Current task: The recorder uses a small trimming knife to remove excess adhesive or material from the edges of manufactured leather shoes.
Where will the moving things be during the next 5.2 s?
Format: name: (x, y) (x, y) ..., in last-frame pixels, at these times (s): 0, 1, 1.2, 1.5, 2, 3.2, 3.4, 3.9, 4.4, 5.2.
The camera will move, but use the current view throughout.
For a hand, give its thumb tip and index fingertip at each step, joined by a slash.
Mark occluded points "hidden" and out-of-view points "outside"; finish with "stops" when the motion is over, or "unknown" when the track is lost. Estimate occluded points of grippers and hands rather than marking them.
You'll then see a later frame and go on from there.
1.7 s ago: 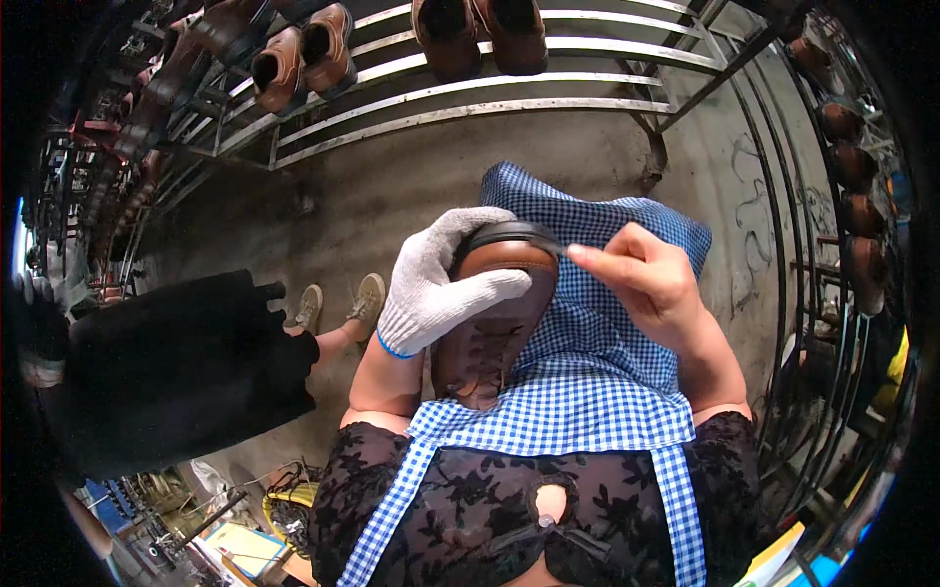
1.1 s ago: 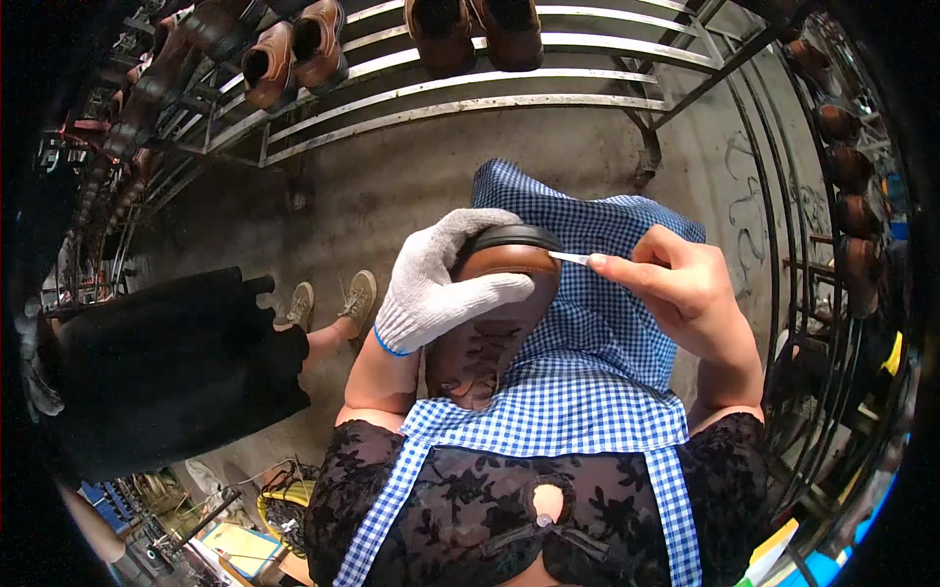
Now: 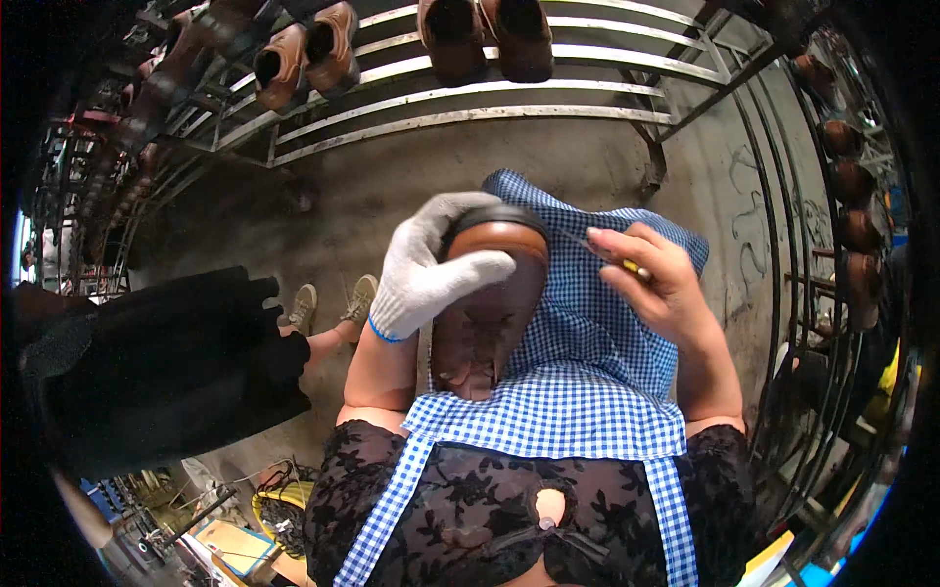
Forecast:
small trimming knife: (605, 252) (599, 249) (591, 246) hidden hidden (486, 267) (486, 290) (519, 195) (534, 210) (562, 241)
brown leather shoe: (486, 304) (482, 190) (486, 172) (413, 108) (407, 38) (375, 64) stops
brown leather shoe: (332, 48) (332, 48) (332, 48) (332, 48) (332, 48) (407, 268) (409, 270) (418, 267) (435, 215) (439, 342)
left hand: (506, 260)/(491, 204) (355, 175)/(380, 168) (351, 194)/(365, 179) (408, 163)/(429, 140) (390, 56)/(385, 52) (448, 264)/(446, 235) (478, 272)/(465, 245) (464, 260)/(458, 238) (521, 336)/(515, 312) (481, 291)/(452, 219)
right hand: (601, 279)/(592, 231) (595, 203)/(562, 214) (575, 211)/(564, 200) (462, 186)/(500, 118) (427, 104)/(443, 68) (496, 253)/(465, 232) (503, 257)/(483, 239) (546, 191)/(546, 176) (530, 246)/(517, 232) (542, 249)/(533, 229)

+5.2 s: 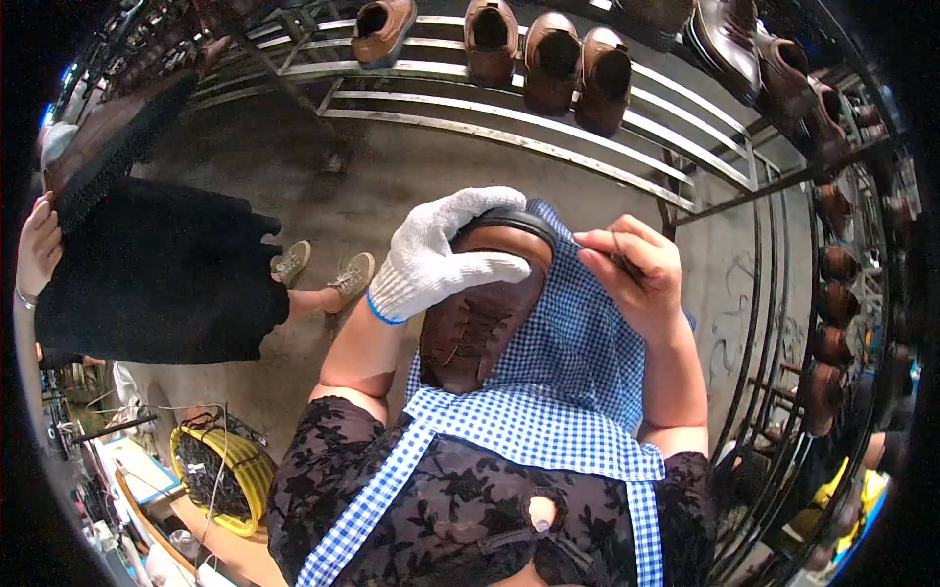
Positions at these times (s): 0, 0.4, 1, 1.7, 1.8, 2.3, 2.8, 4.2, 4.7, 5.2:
small trimming knife: (602, 252) (555, 260) (578, 251) (570, 258) (587, 253) (582, 325) hidden hidden (534, 234) (551, 242)
brown leather shoe: (485, 301) (485, 308) (488, 312) (496, 312) (495, 309) (471, 237) (508, 231) (473, 226) (475, 234) (486, 236)
left hand: (518, 274)/(510, 202) (523, 280)/(517, 213) (529, 285)/(520, 221) (533, 293)/(530, 227) (532, 290)/(525, 225) (354, 145)/(399, 130) (369, 157)/(405, 141) (444, 209)/(458, 199) (484, 239)/(493, 219) (489, 256)/(493, 229)
right hand: (581, 255)/(581, 234) (586, 283)/(563, 260) (614, 282)/(587, 257) (611, 281)/(587, 260) (614, 281)/(598, 257) (547, 342)/(573, 272) (573, 315)/(593, 250) (555, 273)/(560, 216) (575, 262)/(540, 235) (592, 270)/(555, 243)

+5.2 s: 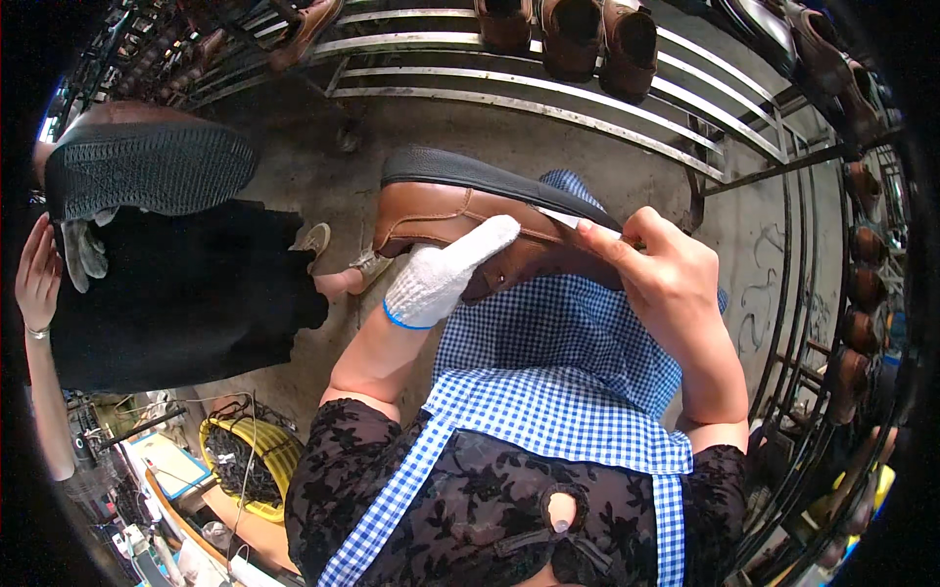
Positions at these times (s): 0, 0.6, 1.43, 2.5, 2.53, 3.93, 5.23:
small trimming knife: (573, 223) (556, 225) (536, 227) (539, 250) (539, 249) (594, 239) hidden
brown leather shoe: (502, 220) (514, 219) (498, 230) (493, 239) (492, 240) (520, 231) (537, 250)
left hand: (507, 239)/(511, 210) (491, 238)/(505, 215) (548, 252)/(552, 221) (534, 271)/(540, 229) (531, 271)/(537, 228) (519, 257)/(531, 227) (515, 249)/(528, 233)
right hand: (617, 251)/(577, 225) (602, 280)/(623, 206) (565, 231)/(557, 199) (572, 228)/(568, 211) (570, 228)/(568, 213) (636, 272)/(604, 245) (606, 310)/(628, 251)

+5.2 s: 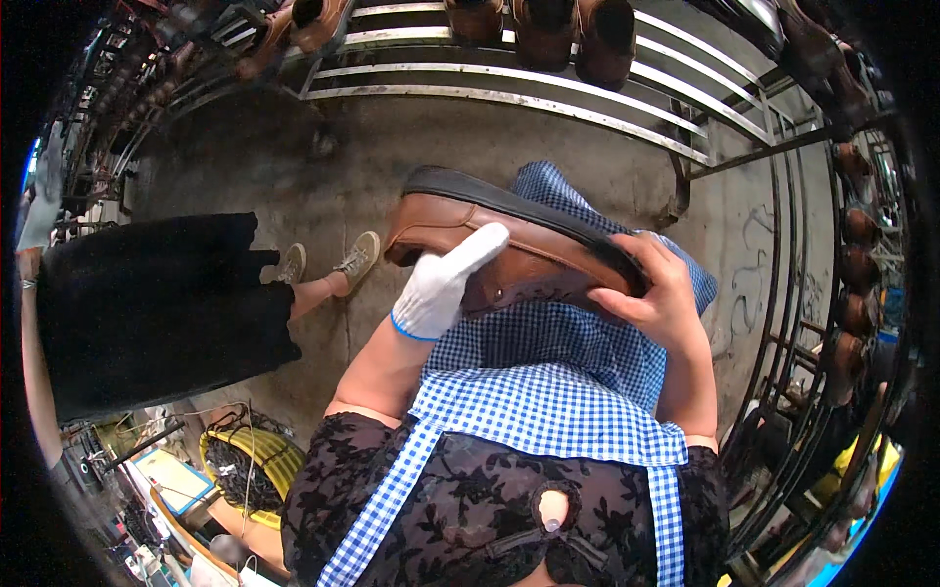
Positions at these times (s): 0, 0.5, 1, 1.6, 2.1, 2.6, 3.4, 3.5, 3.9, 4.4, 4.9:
small trimming knife: hidden (579, 258) (575, 240) (574, 237) (566, 237) (564, 231) (572, 224) (572, 223) (547, 240) (639, 224) (652, 221)
brown leather shoe: (517, 242) (547, 257) (548, 257) (551, 257) (545, 254) (550, 254) (550, 253) (552, 254) (546, 257) (550, 259) (531, 246)
left hand: (494, 243)/(507, 225) (538, 236)/(531, 238) (540, 228)/(533, 236) (542, 232)/(537, 241) (540, 234)/(534, 242) (545, 238)/(534, 245) (548, 230)/(544, 239) (550, 230)/(548, 238) (549, 248)/(551, 247) (545, 247)/(544, 247) (528, 285)/(509, 272)
right hand: (593, 299)/(612, 237) (613, 287)/(592, 260) (607, 267)/(590, 243) (595, 265)/(583, 243) (586, 262)/(574, 242) (568, 238)/(568, 219) (584, 231)/(584, 220) (579, 238)/(578, 224) (577, 245)/(576, 240) (620, 227)/(625, 218) (602, 277)/(622, 240)

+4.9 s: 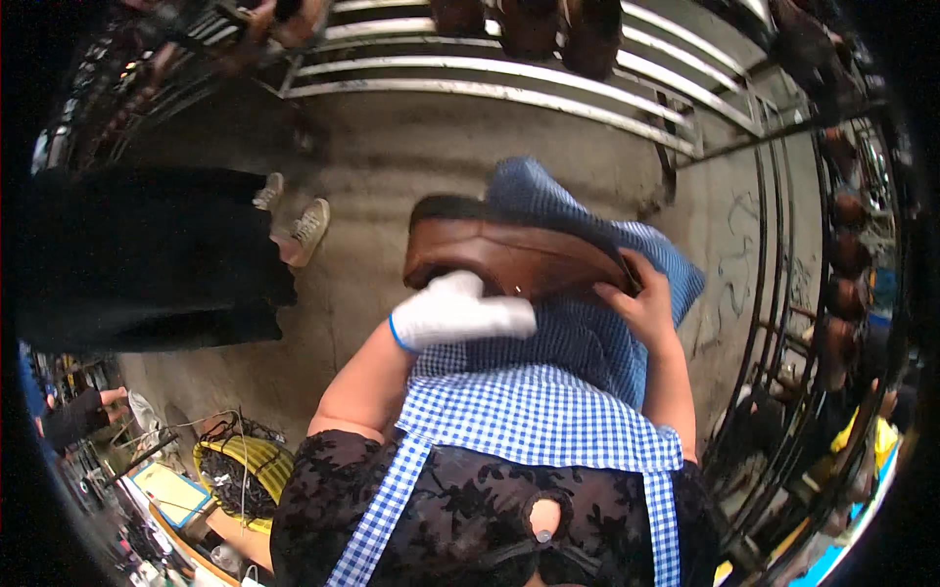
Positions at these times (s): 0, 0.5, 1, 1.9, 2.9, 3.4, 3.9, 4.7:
small trimming knife: (645, 223) (660, 221) (678, 182) (694, 142) hidden hidden hidden (234, 406)
brown leather shoe: (521, 252) (326, 102) (360, 3) (377, 28) (390, 12) (390, 12) (390, 12) hidden
left hand: (518, 292)/(498, 277) (341, 111)/(358, 111) outside (356, 61)/(373, 53) (356, 60)/(373, 53) (345, 34)/(365, 33) (211, 241)/(217, 230) (206, 479)/(199, 470)
right hand: (594, 281)/(614, 242) (636, 215)/(628, 199) (729, 178)/(713, 174) (718, 129)/(704, 128) (711, 137)/(697, 137) (683, 118)/(678, 114) (496, 87)/(484, 93) (232, 418)/(239, 428)

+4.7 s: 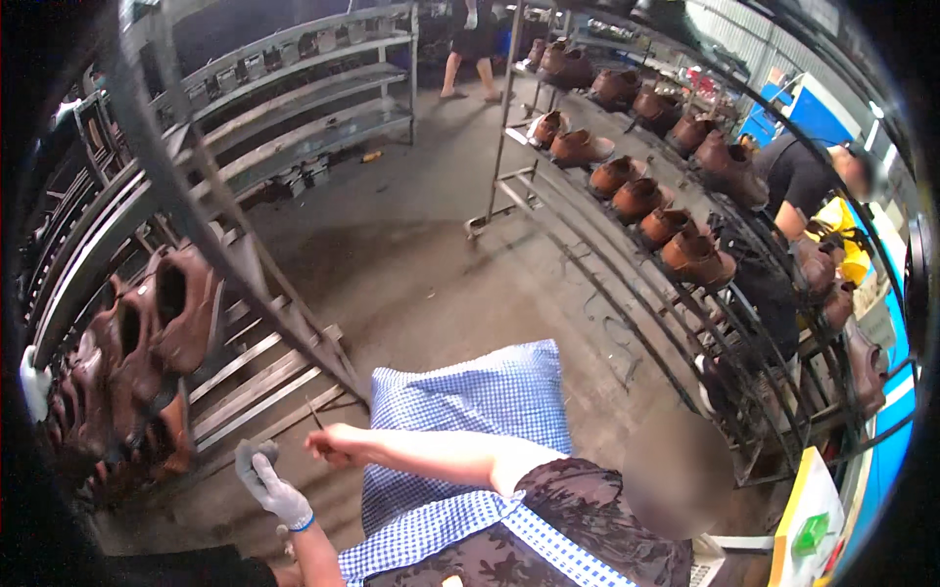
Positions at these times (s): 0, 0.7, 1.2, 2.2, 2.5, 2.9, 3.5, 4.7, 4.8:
small trimming knife: (319, 424) hidden hidden hidden hidden (625, 349) (619, 323) (586, 271) (601, 270)
brown leather shoe: (546, 129) (546, 129) (546, 129) (546, 129) (546, 129) (546, 129) (561, 121) (549, 275) (547, 274)
left hand: (253, 457)/(243, 444) (428, 328)/(423, 313) (526, 286)/(521, 276) (538, 270)/(538, 263) (537, 271)/(538, 268) (541, 202)/(535, 191) (551, 126)/(553, 118) (553, 253)/(562, 258) (555, 261)/(561, 263)
right hand: (308, 432)/(306, 445) (506, 330)/(507, 333) (554, 310)/(554, 314) (631, 348)/(626, 360) (616, 346)/(613, 357) (620, 339)/(617, 352) (615, 322)/(615, 335) (563, 278)/(578, 256) (573, 280)/(589, 254)

